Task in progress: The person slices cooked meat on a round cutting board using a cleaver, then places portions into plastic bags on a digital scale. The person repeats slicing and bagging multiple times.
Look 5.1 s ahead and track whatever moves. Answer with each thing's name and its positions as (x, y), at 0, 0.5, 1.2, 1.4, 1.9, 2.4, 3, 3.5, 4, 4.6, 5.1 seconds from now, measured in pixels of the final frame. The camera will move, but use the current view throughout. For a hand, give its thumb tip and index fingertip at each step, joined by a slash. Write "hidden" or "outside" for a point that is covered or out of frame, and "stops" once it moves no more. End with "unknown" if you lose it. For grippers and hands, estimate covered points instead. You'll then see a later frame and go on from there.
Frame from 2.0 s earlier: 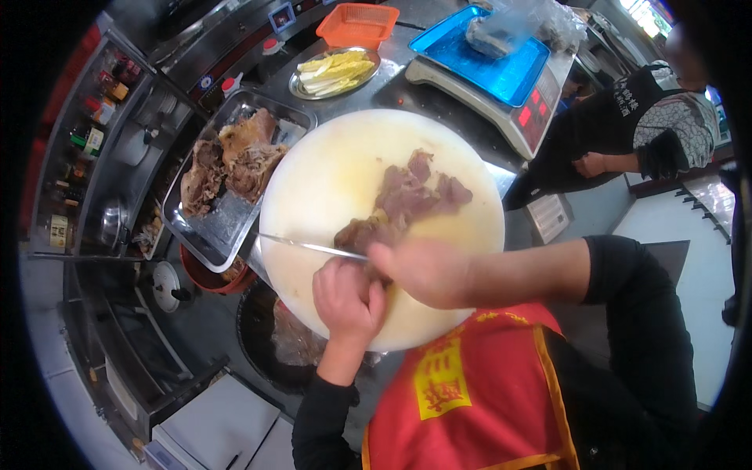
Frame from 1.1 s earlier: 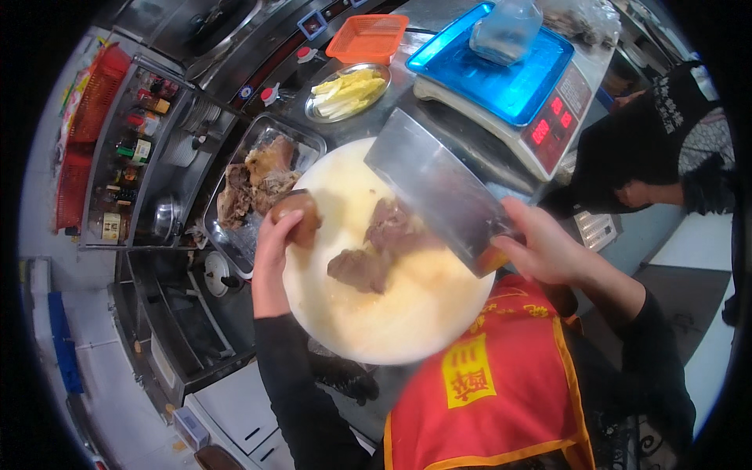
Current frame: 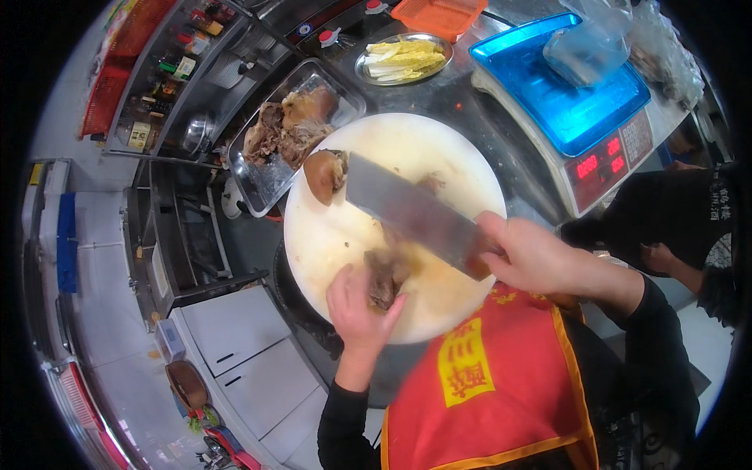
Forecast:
steel cleaver with wooden handle: (417, 217) (410, 257) (405, 281) (415, 292) (423, 297) (422, 294) (411, 286) (417, 283) (380, 266) (414, 290) (429, 281)
dark skinless meat chunk: (383, 280) (398, 289) (398, 298) (399, 274) (398, 274) (399, 276) (398, 278) (398, 276) (394, 304) stops
left hand: (401, 296)/(369, 272) (413, 298)/(379, 276) (418, 298)/(399, 277) (419, 301)/(403, 278) (376, 291)/(395, 274) (387, 294)/(399, 276) (409, 302)/(403, 282) (413, 302)/(398, 275) (415, 299)/(391, 276) (405, 298)/(386, 270) (411, 303)/(391, 283)
right hand: (488, 256)/(483, 237) (492, 288)/(481, 275) (492, 327)/(479, 303) (500, 334)/(493, 311) (504, 339)/(494, 315) (502, 338)/(496, 312) (493, 325)/(483, 304) (486, 321)/(484, 302) (445, 306)/(442, 294) (495, 327)/(488, 306) (515, 325)/(507, 294)

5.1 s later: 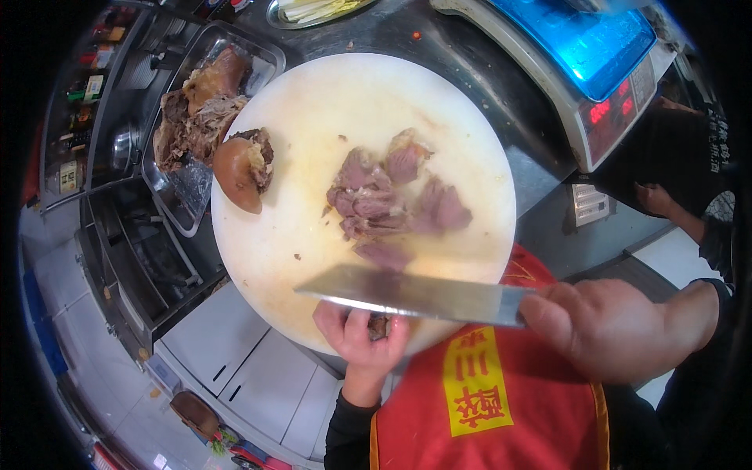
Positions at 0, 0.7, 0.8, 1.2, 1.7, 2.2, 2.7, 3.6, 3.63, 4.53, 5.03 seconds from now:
steel cleaver with wooden handle: (421, 296) (425, 316) (422, 320) (421, 321) (399, 314) (400, 310) (398, 308) (418, 278) (414, 264) (413, 316) (388, 307)
dark skinless meat chunk: (377, 323) (372, 282) (372, 286) (375, 285) hidden hidden hidden (378, 312) (378, 306) hidden hidden
left hand: (399, 312)/(368, 297) (396, 313)/(360, 290) (392, 319)/(357, 291) (354, 319)/(362, 275) (376, 323)/(355, 277) (403, 309)/(366, 291) (400, 310)/(375, 292) (395, 310)/(366, 294) (395, 310)/(366, 294) (402, 318)/(352, 299) (401, 313)/(372, 295)
right hand: (544, 340)/(533, 304) (548, 343)/(538, 316) (546, 346)/(535, 319) (537, 349)/(530, 324) (512, 341)/(501, 318) (525, 343)/(519, 321) (510, 338)/(503, 319) (524, 314)/(521, 292) (526, 315)/(522, 292) (518, 350)/(517, 327) (500, 339)/(493, 322)

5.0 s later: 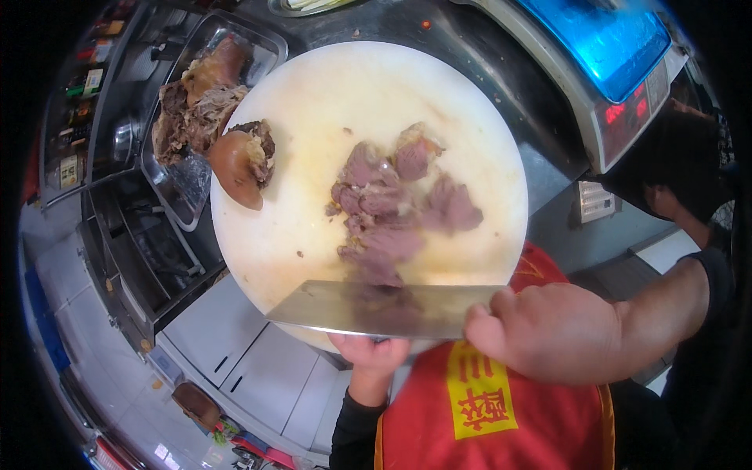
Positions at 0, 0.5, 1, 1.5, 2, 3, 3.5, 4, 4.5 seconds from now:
steel cleaver with wooden handle: (394, 310) (408, 294) (420, 305) (401, 294) (418, 330) (394, 332) (411, 323) (414, 280) (432, 349)
dark skinless meat chunk: hidden (382, 321) (380, 329) (378, 324) (381, 300) (385, 301) (386, 303) (393, 319) (389, 299)
left hand: (406, 312)/(376, 294) (399, 312)/(369, 297) (398, 309)/(368, 294) (399, 314)/(353, 302) (407, 323)/(366, 308) (404, 328)/(382, 312) (425, 320)/(379, 307) (412, 320)/(382, 314) (343, 344)/(370, 307)
right hand: (507, 346)/(502, 329) (513, 325)/(511, 308) (535, 343)/(522, 313) (511, 329)/(503, 309) (539, 354)/(531, 331) (510, 361)/(492, 340) (508, 347)/(494, 330) (531, 328)/(528, 306) (548, 370)/(543, 348)

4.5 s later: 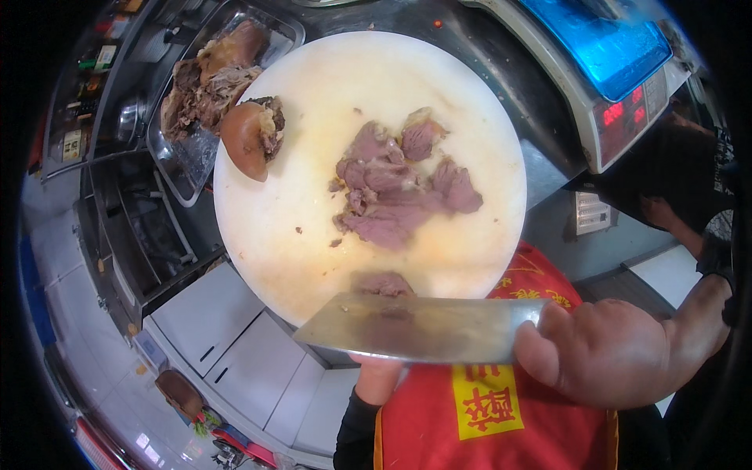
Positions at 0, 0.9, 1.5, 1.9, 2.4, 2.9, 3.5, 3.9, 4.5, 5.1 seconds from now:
steel cleaver with wooden handle: (429, 329) (398, 309) (350, 295) (390, 257) (437, 293) (434, 317) (413, 320) (385, 311) (400, 296) (498, 139)
dark skinless meat chunk: (383, 288) (379, 283) (384, 324) (388, 307) (387, 319) (380, 291) (379, 290) (381, 304) (384, 325) (330, 325)
left hand: (334, 332)/(364, 294) (407, 305)/(381, 294) (414, 305)/(373, 291) (409, 305)/(375, 298) (402, 310)/(376, 301) (399, 323)/(370, 295) (392, 317)/(367, 289) (411, 303)/(380, 292) (413, 305)/(376, 296) (370, 298)/(316, 281)
right hand: (546, 354)/(542, 329) (507, 341)/(497, 319) (465, 326)/(457, 311) (532, 308)/(523, 284) (541, 322)/(544, 297) (560, 342)/(551, 314) (534, 354)/(519, 329) (513, 341)/(504, 320) (512, 316)/(503, 303) (565, 217)/(551, 193)

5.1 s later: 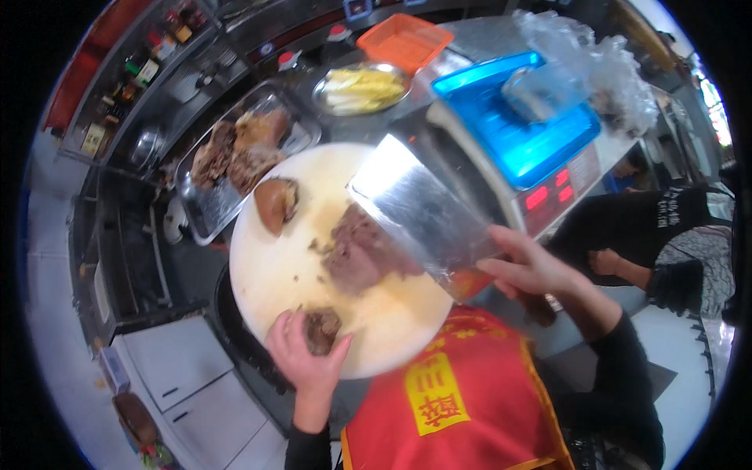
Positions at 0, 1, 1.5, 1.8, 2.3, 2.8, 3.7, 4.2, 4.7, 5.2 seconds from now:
steel cleaver with wooden handle: (425, 217) (374, 169) (429, 181) (429, 181) (429, 181) (429, 181) (429, 181) (429, 181) (364, 177) (466, 206)
pile of meat slices: (364, 253) (364, 253) (364, 253) (364, 253) (364, 253) (364, 253) (364, 253) (364, 253) (373, 243) (376, 237)
clear plastic bag containing meat: (543, 92) (543, 92) (530, 88) (522, 86) (572, 87) (515, 93) (529, 93) (546, 82) stops
left hand: (344, 337)/(307, 313) (329, 135)/(313, 102) (549, 79)/(520, 48) (540, 66)/(524, 65) (582, 57)/(581, 60) (500, 96)/(490, 87) (528, 87)/(528, 76) (495, 10)/(484, 6) (367, 282)/(337, 243) (398, 240)/(353, 214)
right hand: (482, 269)/(473, 256) (396, 208)/(390, 189) (606, 98)/(610, 90) (556, 68)/(560, 69) (631, 125)/(632, 116) (563, 97)/(561, 94) (566, 98)/(563, 85) (573, 155)/(576, 126) (436, 227)/(436, 209) (514, 255)/(510, 262)

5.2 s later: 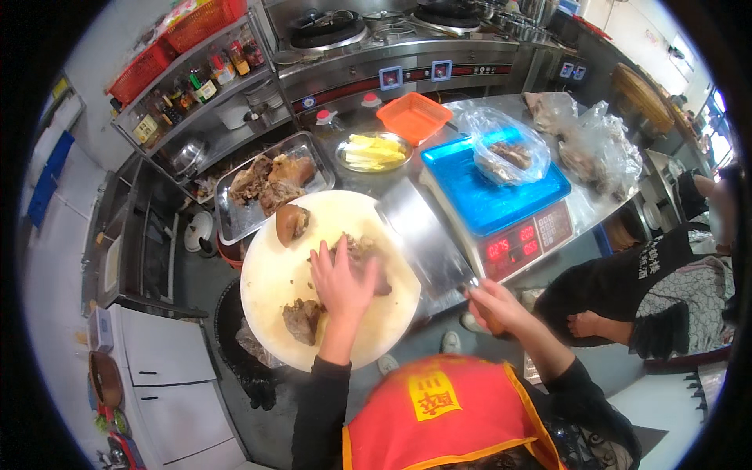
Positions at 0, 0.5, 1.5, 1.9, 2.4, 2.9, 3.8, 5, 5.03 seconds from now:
steel cleaver with wooden handle: (425, 241) (402, 281) (550, 213) (560, 172) (580, 175) (614, 187) (512, 201) (380, 247) (383, 248)
pile of meat slices: (362, 268) (358, 269) (520, 142) (520, 159) (513, 161) (506, 147) stops
single thin meat slice: hidden hidden (334, 297) (334, 297) (334, 297) (333, 297) (331, 298) (510, 123) (513, 121)
left hand: (374, 266)/(344, 240) (377, 271)/(352, 248) (533, 158)/(516, 128) (529, 153)/(508, 139) (513, 147)/(497, 138) (505, 105)/(494, 102) (313, 293)/(315, 278) (472, 125)/(467, 123) (481, 122)/(476, 120)
right hand: (471, 292)/(469, 299) (439, 316)/(439, 327) (559, 268)/(550, 270) (573, 198)/(568, 213) (597, 226)/(590, 235) (628, 249)/(616, 253) (561, 254)/(547, 261) (395, 293)/(389, 274) (395, 294)/(387, 275)

